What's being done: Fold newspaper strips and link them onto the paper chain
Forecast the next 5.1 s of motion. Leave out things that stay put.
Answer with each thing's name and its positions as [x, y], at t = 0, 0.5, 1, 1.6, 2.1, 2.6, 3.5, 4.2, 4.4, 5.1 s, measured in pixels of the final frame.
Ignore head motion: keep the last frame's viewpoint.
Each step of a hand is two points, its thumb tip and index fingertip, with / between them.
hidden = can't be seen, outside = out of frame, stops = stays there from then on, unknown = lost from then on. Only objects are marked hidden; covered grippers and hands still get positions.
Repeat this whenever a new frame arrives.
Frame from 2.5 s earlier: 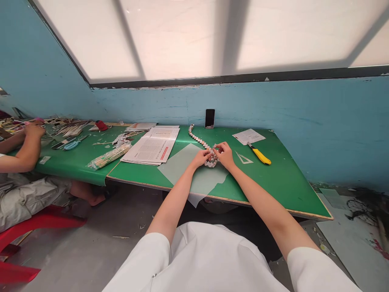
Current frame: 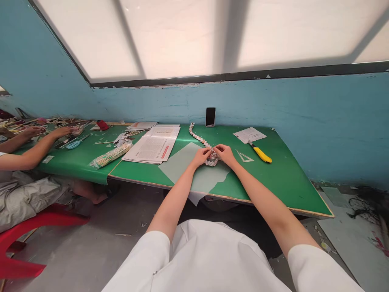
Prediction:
small clear triangle ruler: [244, 157] [244, 157] [244, 157] [242, 157] [240, 153] [235, 145] [211, 152] hidden hidden hidden
left hand: [212, 151]/[213, 155] [212, 151]/[214, 154] [212, 151]/[212, 155] [209, 146]/[208, 151] [206, 145]/[206, 151] [207, 145]/[206, 151] [207, 145]/[206, 151] [211, 148]/[210, 153] [212, 148]/[210, 155] [209, 146]/[210, 151]
right hand: [213, 148]/[214, 151] [213, 148]/[214, 150] [214, 148]/[214, 151] [234, 155]/[241, 152] [238, 155]/[242, 154] [232, 146]/[233, 146] [211, 151]/[208, 149] [212, 149]/[211, 151] [213, 149]/[212, 150] [218, 145]/[218, 151]

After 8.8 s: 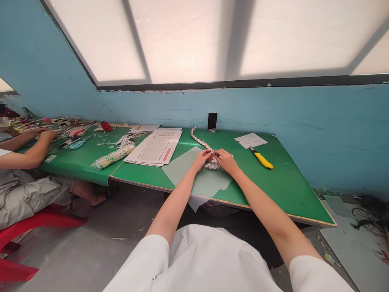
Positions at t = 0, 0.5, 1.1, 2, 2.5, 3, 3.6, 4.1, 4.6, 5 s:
right hand: [214, 155]/[212, 154] [215, 155]/[214, 155] [212, 155]/[214, 156] [212, 157]/[216, 163] [217, 152]/[222, 160] [217, 152]/[221, 161] [216, 153]/[220, 161] [216, 152]/[219, 160] stops

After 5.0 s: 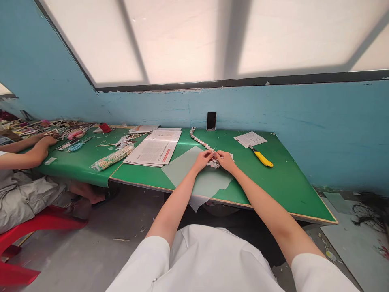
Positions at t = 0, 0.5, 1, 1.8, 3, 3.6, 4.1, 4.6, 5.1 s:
right hand: [215, 153]/[216, 159] [213, 154]/[215, 160] [221, 148]/[220, 154] [223, 146]/[223, 149] [220, 148]/[220, 148] [214, 153]/[213, 152] stops

